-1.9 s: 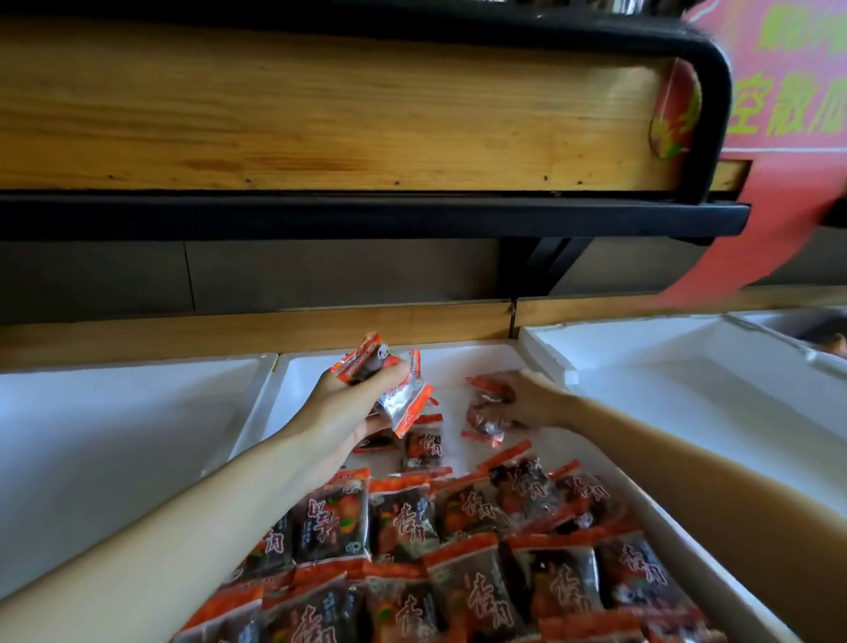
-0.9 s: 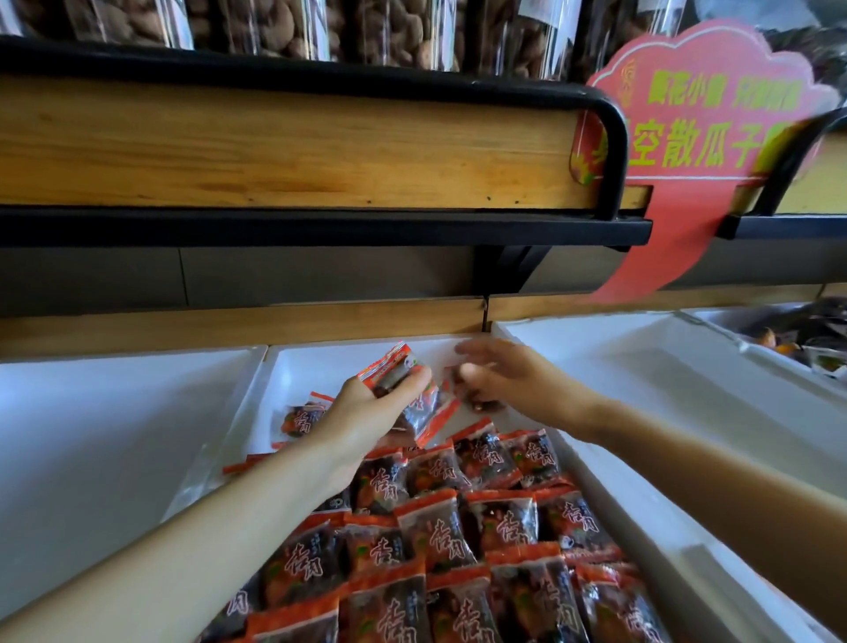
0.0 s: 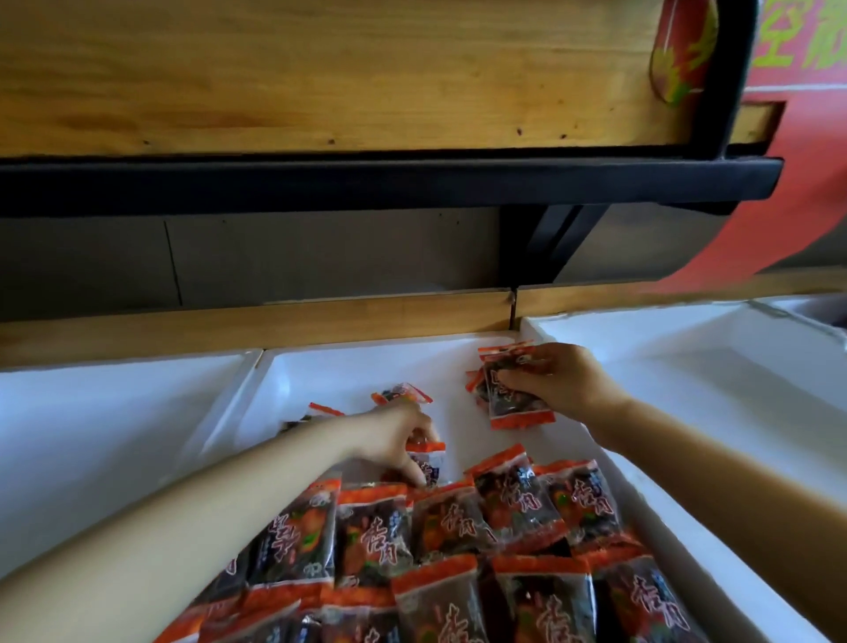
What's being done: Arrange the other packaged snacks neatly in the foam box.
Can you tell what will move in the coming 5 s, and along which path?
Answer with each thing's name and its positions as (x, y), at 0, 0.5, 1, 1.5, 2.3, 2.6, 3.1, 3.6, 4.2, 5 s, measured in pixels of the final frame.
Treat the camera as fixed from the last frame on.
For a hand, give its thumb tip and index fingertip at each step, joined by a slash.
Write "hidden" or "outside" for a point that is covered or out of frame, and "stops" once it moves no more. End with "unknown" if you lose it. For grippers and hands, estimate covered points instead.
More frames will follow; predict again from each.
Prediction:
red-edged snack packet: (516, 387) (508, 395) (574, 478) (692, 512) (625, 572) outside hidden hidden hidden hidden
red-edged snack packet: (421, 461) (442, 372) (480, 448) (502, 521) (492, 563) (505, 603) outside outside hidden hidden
red-edged snack packet: hidden (410, 344) (416, 413) (370, 466) (369, 511) (380, 531) (460, 605) outside outside outside
left hand: (424, 482)/(433, 438) (445, 348)/(440, 357) (488, 452)/(478, 413) (469, 509)/(456, 460) (454, 557)/(438, 493) (471, 594)/(452, 520) (487, 628)/(470, 526) outside/(519, 618) outside unknown
right hand: (497, 372)/(502, 362) (488, 376)/(489, 365) (552, 442)/(547, 431) (680, 527)/(682, 492) (592, 546)/(550, 518) (541, 507)/(522, 509) (704, 621)/(745, 625) outside/(730, 638) outside outside

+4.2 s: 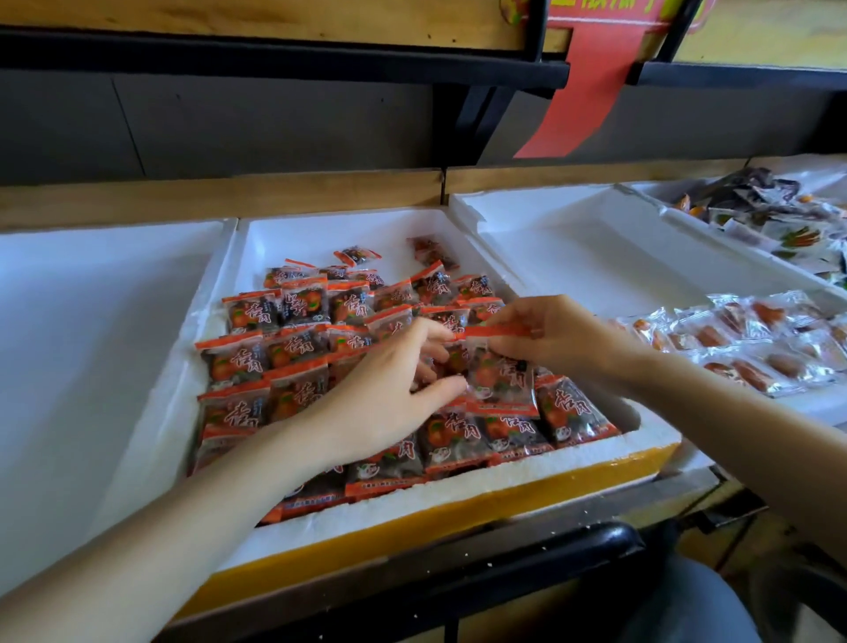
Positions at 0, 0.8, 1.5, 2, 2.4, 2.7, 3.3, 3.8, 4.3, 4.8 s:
red-edged snack packet: (500, 371) (506, 418) (513, 421) hidden hidden hidden hidden hidden hidden hidden
red-edged snack packet: hidden hidden hidden (367, 280) (367, 280) (372, 283) (276, 218) (193, 223) (189, 241) (190, 229)
red-edged snack packet: hidden hidden hidden hidden (292, 280) (287, 285) (257, 237) (184, 244) (178, 255) (178, 237)
red-edged snack packet: hidden hidden hidden hidden (330, 276) (330, 276) (330, 276) (330, 276) (331, 276) (324, 218)
left hand: (470, 375)/(466, 335) (468, 445)/(477, 413) (394, 385)/(389, 351) (331, 253)/(335, 243) (304, 278)/(303, 260) (296, 295)/(290, 272) (249, 209)/(253, 226) (219, 237)/(203, 226) (211, 249)/(197, 239) (217, 230)/(205, 220)
right hand: (481, 341)/(476, 332) (491, 417)/(459, 376) (480, 425)/(455, 397) (389, 245)/(384, 231) (365, 286)/(356, 262) (368, 299)/(380, 281) (270, 218)/(273, 212) (249, 200)/(249, 209) (328, 289)/(336, 271) (317, 210)/(325, 200)

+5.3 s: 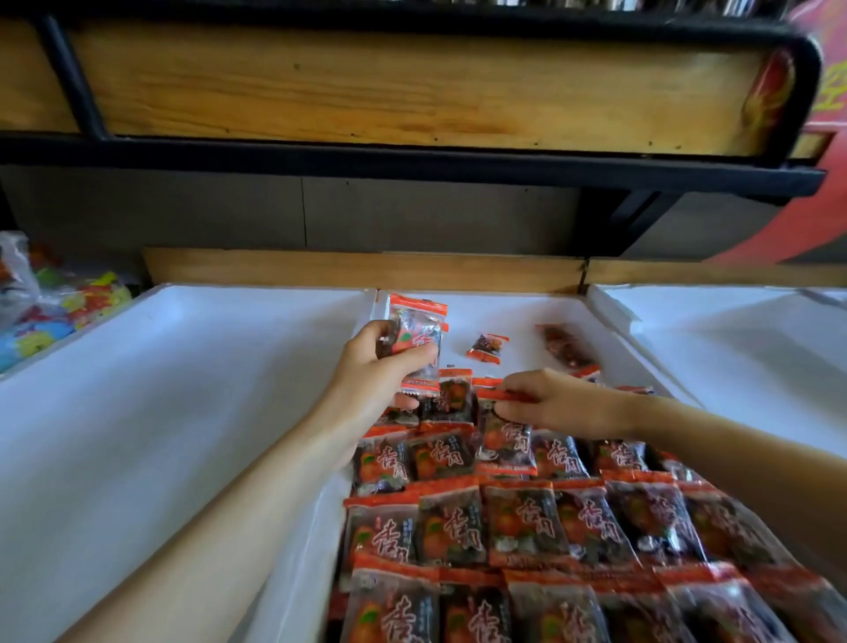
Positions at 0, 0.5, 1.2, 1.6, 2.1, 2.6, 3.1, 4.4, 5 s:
red-edged snack packet: (417, 339) (453, 397) (605, 518) (603, 525) (601, 519) (601, 519) (601, 519) hidden hidden
red-edged snack packet: (392, 339) (421, 377) (482, 392) (501, 403) (546, 416) (566, 389) (542, 432) hidden (545, 455)
red-edged snack packet: (504, 431) (497, 448) stops
red-edged snack packet: (420, 355) (420, 355) (420, 355) (420, 355) (420, 355) (420, 355) (420, 355) (421, 357) (466, 289)
red-edged snack packet: (487, 347) (487, 347) (487, 347) (487, 347) (487, 347) (487, 347) (487, 347) (491, 360) (497, 290)
left hand: (431, 340)/(419, 323) (474, 395)/(454, 381) (500, 401)/(497, 372) (523, 422)/(522, 381) (566, 404)/(546, 361) (589, 339)/(594, 321) (517, 459)/(520, 410) (431, 364)/(421, 344) (474, 270)/(473, 272)
right hand: (488, 407)/(499, 420) (485, 359)/(472, 344) (577, 470)/(589, 484) (572, 477)/(569, 471) (568, 422)/(580, 390) (570, 377)/(568, 351) (539, 410)/(528, 408) (482, 361)/(485, 337) (506, 280)/(496, 269)

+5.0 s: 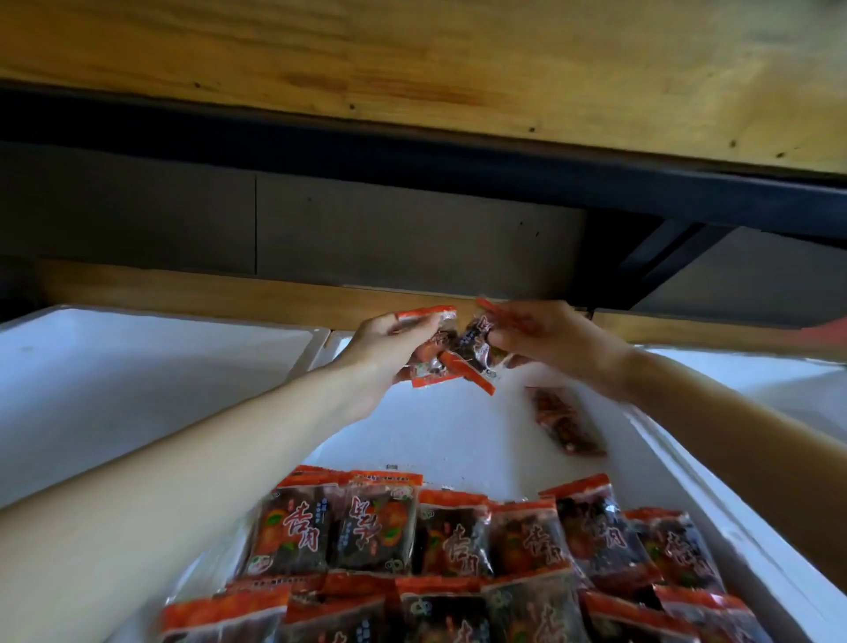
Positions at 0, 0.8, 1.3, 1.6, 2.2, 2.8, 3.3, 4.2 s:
red-edged snack packet: (429, 347) (456, 356) (457, 366) (438, 371) (458, 344) (413, 340) (421, 342) (364, 370)
red-edged snack packet: (474, 349) (462, 397) (462, 410) (441, 413) (504, 409) (439, 399) (448, 402) (417, 490)
red-edged snack packet: (573, 432) (577, 432) (553, 439) (552, 408) (507, 338) (454, 339) (462, 342) (446, 370)
red-edged snack packet: (551, 403) (551, 403) (551, 403) (551, 403) (551, 403) (548, 403) (526, 426) (680, 467)
left hand: (443, 320)/(444, 323) (463, 335)/(463, 335) (468, 343)/(458, 345) (447, 342)/(436, 349) (519, 349)/(504, 333) (473, 347)/(435, 327) (471, 360)/(437, 335) (472, 390)/(444, 354)
right hand: (485, 339)/(473, 321) (555, 412)/(555, 408) (529, 454)/(553, 409) (527, 399)/(539, 398) (496, 308)/(495, 327) (545, 409)/(536, 397) (516, 426)/(532, 384) (669, 431)/(682, 454)

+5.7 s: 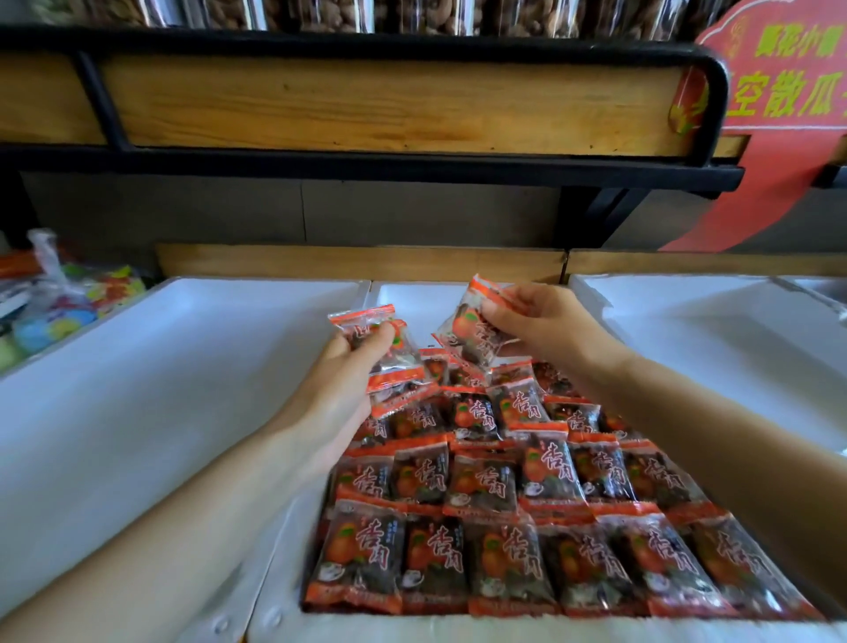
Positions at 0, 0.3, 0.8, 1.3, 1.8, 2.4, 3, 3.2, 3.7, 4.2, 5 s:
red-edged snack packet: (379, 346) (323, 361) (354, 377) (408, 385) (413, 381) (412, 405) stops
red-edged snack packet: (401, 394) (348, 410) (374, 428) (323, 359) (321, 362) (348, 381) (550, 332) (583, 380) (562, 394) (561, 400) (570, 404)
red-edged snack packet: (476, 322) (420, 448) (418, 473) (418, 473) (418, 473) (418, 473) (418, 473) (418, 473) (418, 473) hidden hidden
left hand: (393, 327)/(401, 326) (341, 339)/(354, 337) (373, 354)/(388, 347) (335, 343)/(340, 336) (333, 346)/(332, 340) (359, 377)/(364, 360) (427, 398)/(420, 363) (424, 416)/(431, 376) (457, 459)/(478, 420) (494, 488)/(517, 433) (485, 499)/(495, 444)
right hand: (479, 304)/(473, 312) (403, 421)/(416, 413) (381, 386)/(385, 358) (403, 378)/(404, 358) (415, 357)/(424, 358) (404, 339)/(402, 332) (546, 310)/(541, 312) (576, 346)/(567, 355) (558, 360)/(549, 354) (566, 409)/(543, 371) (524, 496)/(500, 421)

